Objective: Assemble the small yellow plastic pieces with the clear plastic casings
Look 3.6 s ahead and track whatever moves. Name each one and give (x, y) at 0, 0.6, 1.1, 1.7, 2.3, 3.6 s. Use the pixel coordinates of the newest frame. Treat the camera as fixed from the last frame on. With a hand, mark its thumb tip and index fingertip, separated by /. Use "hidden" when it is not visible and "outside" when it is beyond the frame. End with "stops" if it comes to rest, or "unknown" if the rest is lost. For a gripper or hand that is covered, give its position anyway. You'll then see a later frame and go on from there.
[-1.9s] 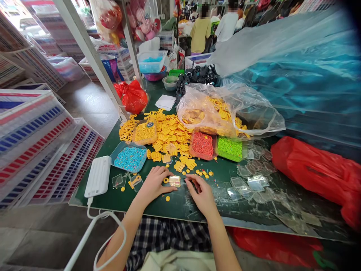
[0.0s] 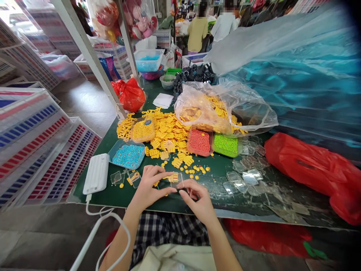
clear square plastic casing: (178, 181) (177, 188) (178, 189) (183, 196) (191, 191) hidden
left hand: (176, 189)/(174, 174) (178, 199)/(174, 182) (179, 202)/(175, 184) (183, 207)/(179, 190) (168, 182)/(167, 172) (169, 181)/(174, 171)
right hand: (179, 189)/(176, 190) (179, 198)/(174, 198) (180, 199)/(176, 199) (179, 200)/(178, 205) (201, 191)/(203, 199) (177, 182)/(175, 175)

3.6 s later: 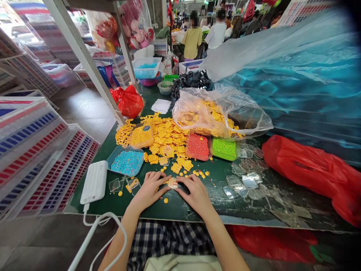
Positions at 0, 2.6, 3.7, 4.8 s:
yellow plastic piece with ring: (172, 183) (152, 187) stops
left hand: (169, 187)/(173, 177) (135, 230)/(139, 222) (155, 207)/(161, 207) (150, 188)/(150, 190)
right hand: (177, 188)/(175, 181) (181, 139)/(182, 138) (176, 156)/(174, 154) (173, 175)/(172, 165)

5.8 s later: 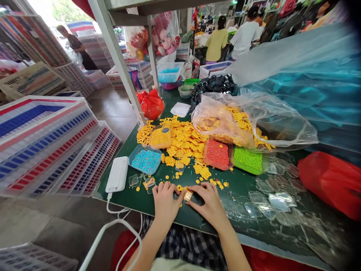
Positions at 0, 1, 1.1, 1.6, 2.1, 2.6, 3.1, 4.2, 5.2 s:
left hand: (182, 188)/(177, 195) (176, 185)/(177, 184) (174, 186)/(175, 186) (154, 184)/(156, 185) (150, 157)/(152, 155) (158, 162)/(159, 159) (156, 154)/(155, 155) (190, 185)/(192, 185) (191, 184)/(194, 186)

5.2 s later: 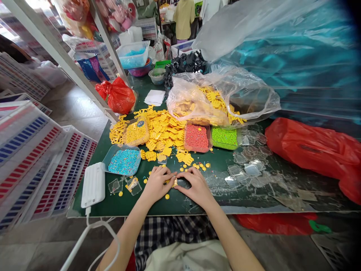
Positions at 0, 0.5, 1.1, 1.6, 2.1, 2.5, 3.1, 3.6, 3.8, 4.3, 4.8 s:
left hand: (175, 176)/(178, 176) (170, 171)/(171, 171) (140, 162)/(142, 163) (128, 143)/(129, 141) (139, 137)/(138, 135) (148, 134)/(145, 135) (175, 179)/(177, 176) (171, 173)/(173, 171) (173, 177)/(176, 174) (165, 163)/(166, 162) (171, 164)/(169, 164)

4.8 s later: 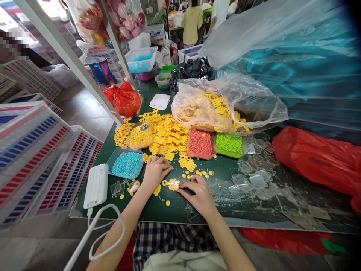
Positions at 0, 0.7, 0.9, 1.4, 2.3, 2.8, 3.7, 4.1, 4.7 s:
left hand: (173, 169)/(172, 169) (170, 174)/(171, 175) (168, 171)/(169, 171) (171, 169)/(169, 171) (169, 170)/(169, 171) (174, 137)/(173, 134) (210, 145)/(206, 144) (182, 172)/(181, 172) (174, 187)/(177, 185)
right hand: (178, 188)/(179, 188) (178, 189)/(178, 189) (177, 191)/(177, 189) (177, 191)/(177, 189) (178, 189)/(178, 187) (178, 189)/(178, 188) (178, 187)/(182, 188) (186, 189)/(181, 193) (183, 190)/(178, 195)

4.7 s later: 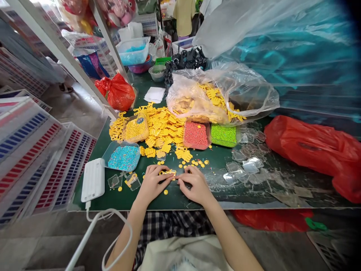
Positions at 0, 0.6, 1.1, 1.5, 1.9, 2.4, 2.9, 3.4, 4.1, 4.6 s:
left hand: (171, 177)/(174, 175) (170, 177)/(175, 174) (170, 189)/(167, 185) (169, 188)/(168, 187) (167, 185)/(166, 186) (186, 154)/(183, 156) (206, 129)/(201, 131) (232, 137)/(231, 132) (190, 151)/(190, 151) (171, 178)/(173, 178)
right hand: (179, 179)/(175, 184) (180, 179)/(176, 185) (180, 180)/(175, 184) (179, 180)/(175, 184) (180, 179)/(176, 185) (195, 178)/(189, 184) (219, 188)/(214, 192) (218, 187)/(213, 191) (213, 188)/(211, 184) (180, 194)/(176, 180)

